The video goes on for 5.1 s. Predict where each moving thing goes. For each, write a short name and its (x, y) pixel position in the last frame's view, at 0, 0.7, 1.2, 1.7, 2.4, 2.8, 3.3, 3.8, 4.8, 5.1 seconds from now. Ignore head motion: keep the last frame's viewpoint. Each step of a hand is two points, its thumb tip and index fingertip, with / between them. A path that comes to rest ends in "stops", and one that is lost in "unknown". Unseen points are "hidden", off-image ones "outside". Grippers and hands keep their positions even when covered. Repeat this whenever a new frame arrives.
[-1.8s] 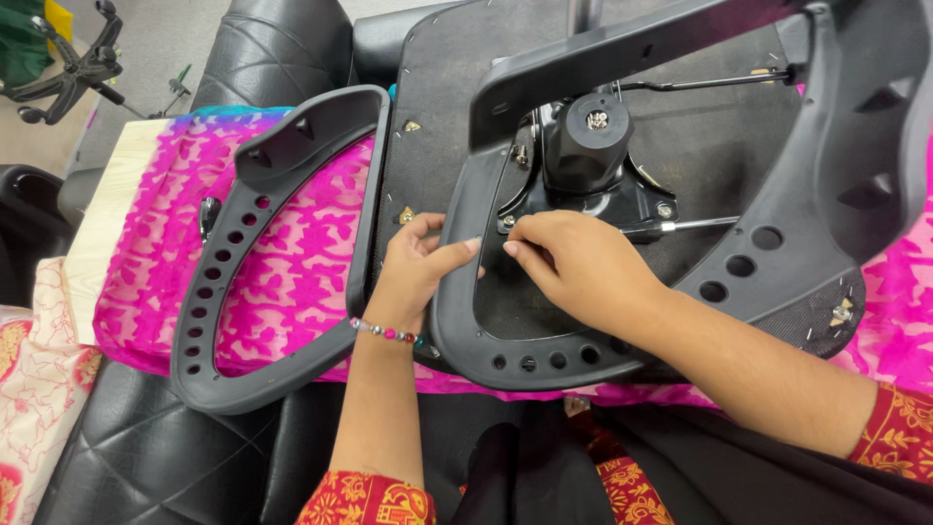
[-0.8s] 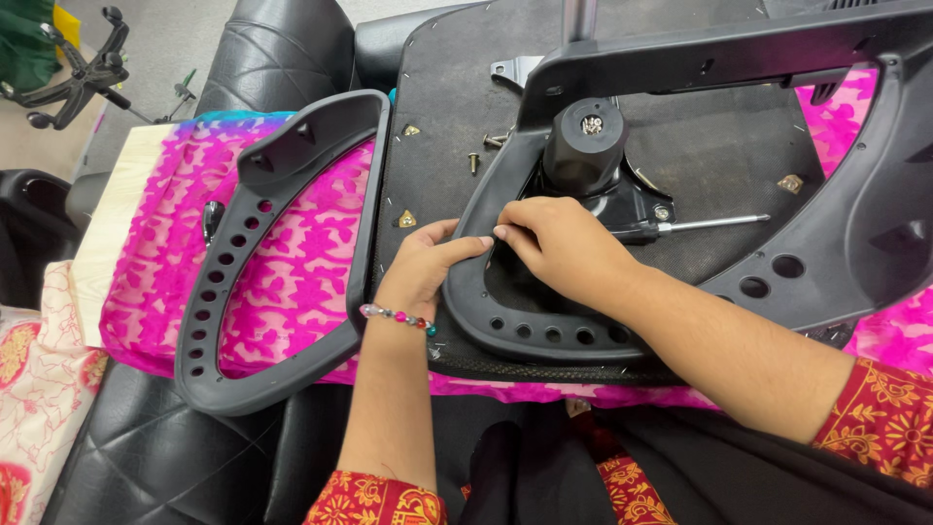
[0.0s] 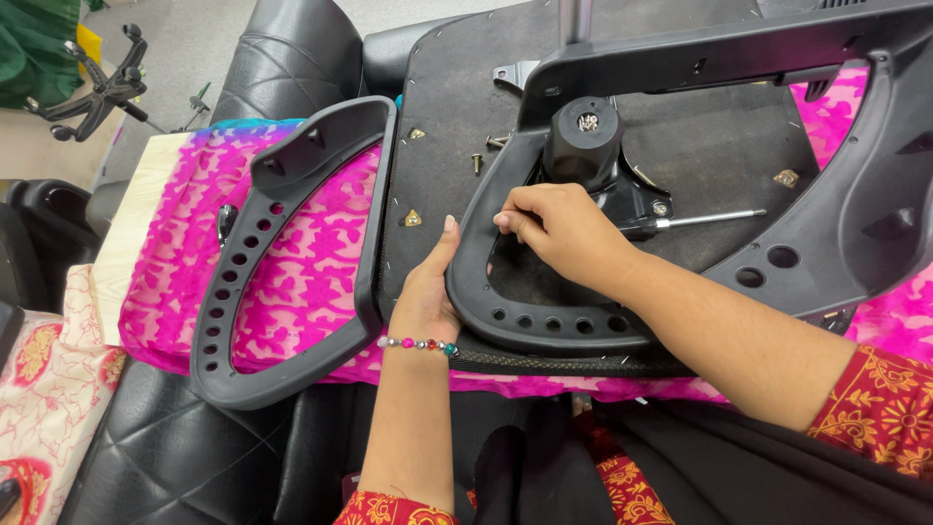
small silver screw: hidden (487, 263) (484, 275) hidden hidden hidden hidden (476, 290) hidden hidden
left hand: (450, 219)/(475, 228) (481, 275)/(479, 259) (475, 274)/(474, 258) (466, 254)/(471, 252) (460, 247)/(464, 260) (461, 248)/(465, 260) (463, 249)/(464, 257) (464, 282)/(469, 262) stops
right hand: (498, 221)/(508, 223) (498, 258)/(490, 253) (497, 276)/(491, 271) (484, 286)/(485, 276) (485, 297)/(482, 286) (480, 291)/(479, 280) (480, 287)/(484, 282) (482, 291)/(493, 278) (495, 271)/(504, 260) (562, 259)/(551, 221)

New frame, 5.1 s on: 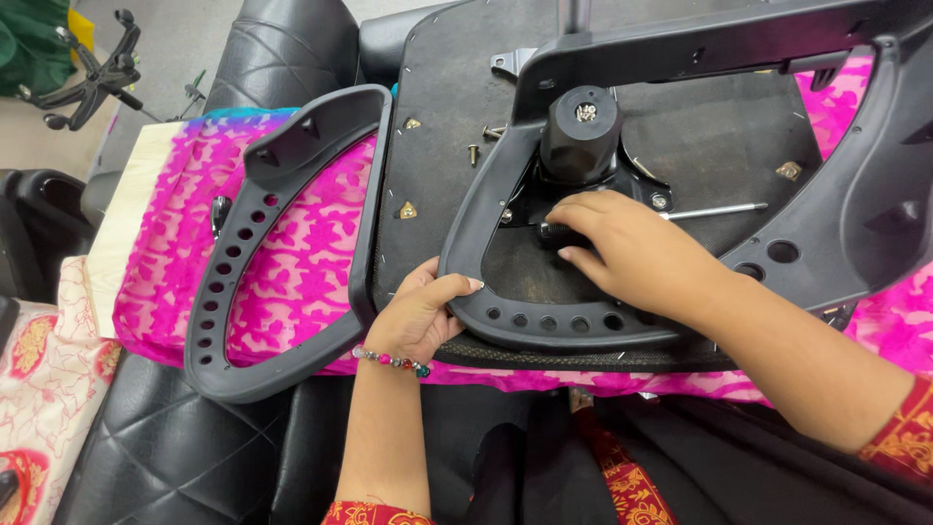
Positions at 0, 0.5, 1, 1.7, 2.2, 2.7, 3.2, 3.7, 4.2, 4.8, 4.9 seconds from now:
black plastic chair armrest: (767, 264) (806, 252) (762, 270) stops
black-handled screwdriver: (659, 217) (628, 225) (606, 156) (568, 194) (565, 197) (556, 184) (547, 178) (506, 167) (480, 171) (469, 179) (462, 183)
left hand: (470, 280)/(474, 259) (471, 279)/(473, 261) (470, 281)/(473, 263) (471, 277)/(474, 263) (486, 279)/(478, 264) (480, 278)/(471, 263) (488, 279)/(477, 260) (489, 282)/(478, 259) stops
right hand: (563, 257)/(551, 218) (629, 241)/(626, 215) (605, 181)/(601, 152) (547, 236)/(545, 190) (546, 230)/(547, 205) (546, 230)/(546, 200) (514, 218)/(522, 159) (489, 236)/(512, 145) (479, 237)/(487, 148) (474, 244)/(475, 159) (470, 247)/(467, 169)

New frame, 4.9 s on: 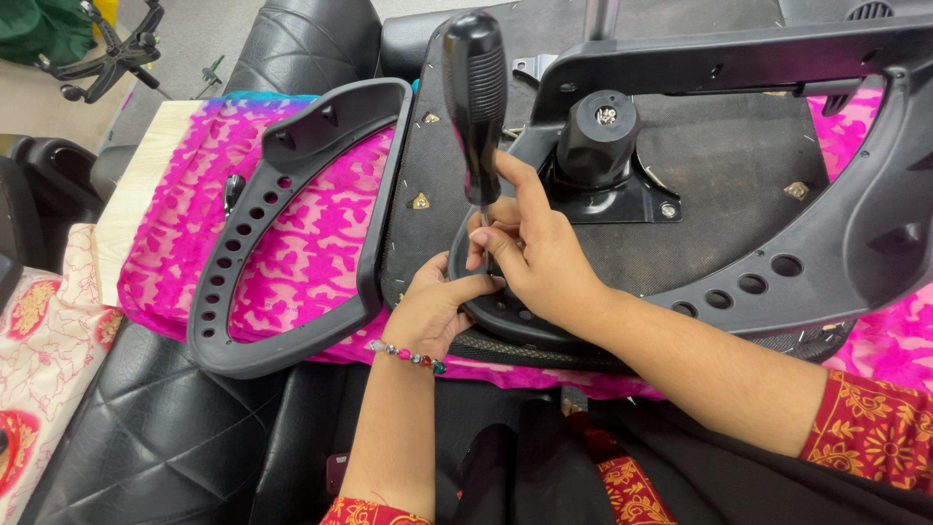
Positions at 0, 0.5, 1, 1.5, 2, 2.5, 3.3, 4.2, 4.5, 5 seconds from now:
black-handled screwdriver: (480, 168) (463, 184) (467, 189) (479, 177) (469, 197) (482, 176) (478, 167) (455, 203) (449, 196) (474, 196)
left hand: (495, 278)/(486, 252) (493, 277)/(481, 249) (479, 280)/(481, 249) (475, 280)/(481, 253) (476, 284)/(484, 255) (474, 281)/(489, 264) (474, 279)/(481, 269) (455, 263)/(478, 254) (466, 267)/(481, 258) (470, 269)/(480, 265)
right hand: (481, 235)/(484, 156) (471, 241)/(480, 234) (463, 248)/(496, 234) (474, 237)/(500, 235) (476, 253)/(499, 246) (474, 256)/(503, 152) (467, 217)/(458, 180) (464, 241)/(436, 212) (435, 243)/(456, 206) (444, 222)/(442, 224)

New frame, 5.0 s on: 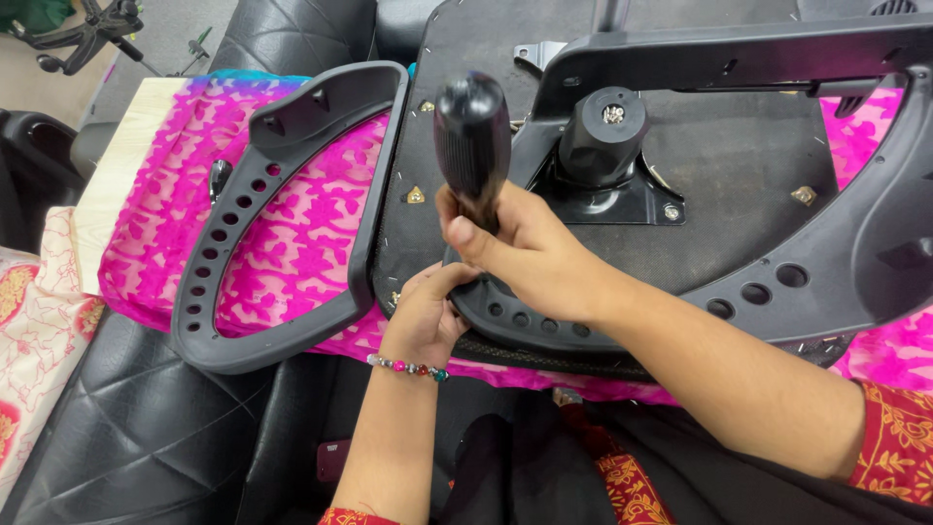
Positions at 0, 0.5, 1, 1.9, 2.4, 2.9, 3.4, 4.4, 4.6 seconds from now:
black plastic chair armrest: (774, 289) (768, 286) (754, 284) (759, 279) (762, 289) (766, 296) (757, 282) (764, 287) (762, 288)
black-handled screwdriver: (477, 197) (424, 218) (444, 201) (386, 247) (410, 197) (421, 194) (447, 185) (427, 216) (438, 195)
left hand: (469, 265)/(480, 260) (450, 259)/(468, 259) (457, 259)/(468, 252) (442, 255)/(453, 248) (461, 253)/(470, 247) (462, 253)/(477, 247) (452, 250)/(466, 246) (456, 250)/(472, 244) (464, 253)/(481, 243)
right hand: (444, 227)/(441, 225) (445, 256)/(423, 248) (415, 248)/(436, 202) (417, 270)/(394, 246) (415, 242)/(426, 205) (415, 245)/(444, 208) (431, 236)/(435, 160) (418, 256)/(430, 227) (417, 237)/(451, 219)

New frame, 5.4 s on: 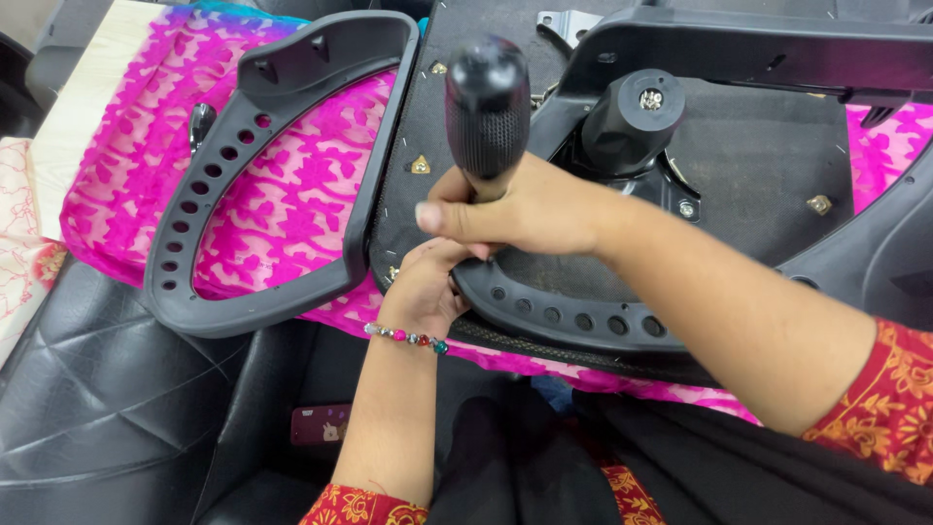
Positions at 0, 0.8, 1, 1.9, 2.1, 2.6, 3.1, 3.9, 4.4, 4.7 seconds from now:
black plastic chair armrest: (802, 268) (789, 305) (787, 305) (792, 308) (798, 285) (679, 317) (788, 304) (694, 314) (673, 319) (799, 274)
black-handled screwdriver: (488, 168) (455, 207) (478, 207) (468, 182) (471, 156) (479, 155) (506, 169) (481, 185) (463, 153) (460, 168)
left hand: (476, 233)/(482, 240) (474, 207)/(482, 210) (475, 227)/(483, 230) (481, 236)/(490, 233) (484, 241)/(488, 237) (467, 244)/(495, 240) (479, 241)/(489, 241) (476, 230)/(474, 190) (490, 211)/(492, 167) (484, 213)/(493, 209)
right hand: (418, 220)/(459, 247) (413, 243)/(420, 205) (451, 238)/(436, 175) (446, 220)/(488, 205) (446, 210)/(464, 177) (423, 232)/(501, 241) (441, 155)/(473, 215) (445, 265)/(404, 252) (436, 253)/(409, 266) (425, 219)/(477, 229)

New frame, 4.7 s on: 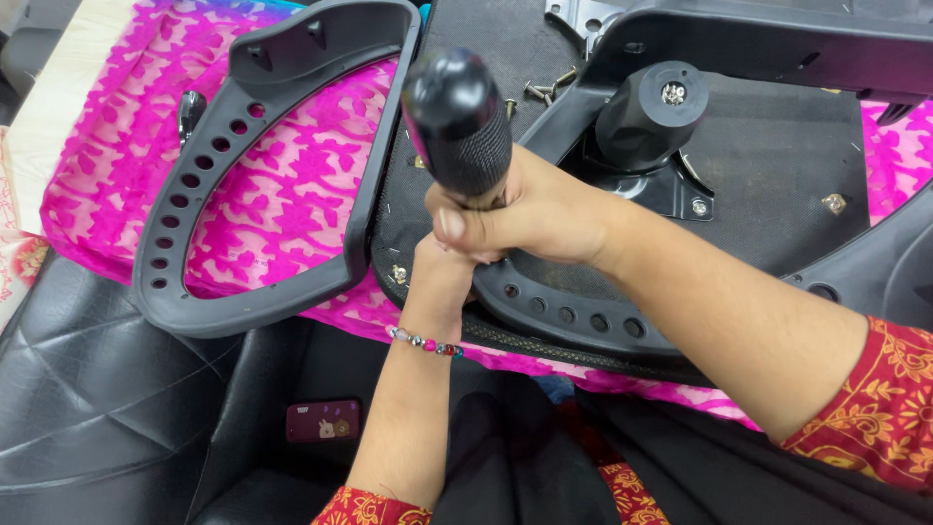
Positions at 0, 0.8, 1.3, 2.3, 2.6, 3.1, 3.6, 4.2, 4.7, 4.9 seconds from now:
black plastic chair armrest: (809, 280) (797, 304) (684, 321) (804, 311) (802, 319) (836, 309) (858, 291) (832, 300) (748, 332) (747, 334)
black-handled screwdriver: (475, 175) (449, 231) (438, 183) (503, 176) (533, 176) (667, 185) (649, 261) (658, 250) (685, 244) (685, 244)
left hand: (490, 217)/(498, 212) (477, 216)/(478, 206) (492, 232)/(473, 198) (498, 236)/(496, 243) (496, 242)/(497, 240) (505, 269)/(500, 237) (492, 233)/(483, 228) (472, 210)/(480, 223) stops
right hand: (441, 228)/(491, 237) (415, 278)/(424, 257) (451, 235)/(396, 199) (498, 217)/(486, 178) (501, 222)/(517, 172) (630, 212)/(640, 177) (646, 278)/(639, 243) (652, 267)/(654, 236) (732, 169)/(741, 163) (719, 151)/(737, 110)

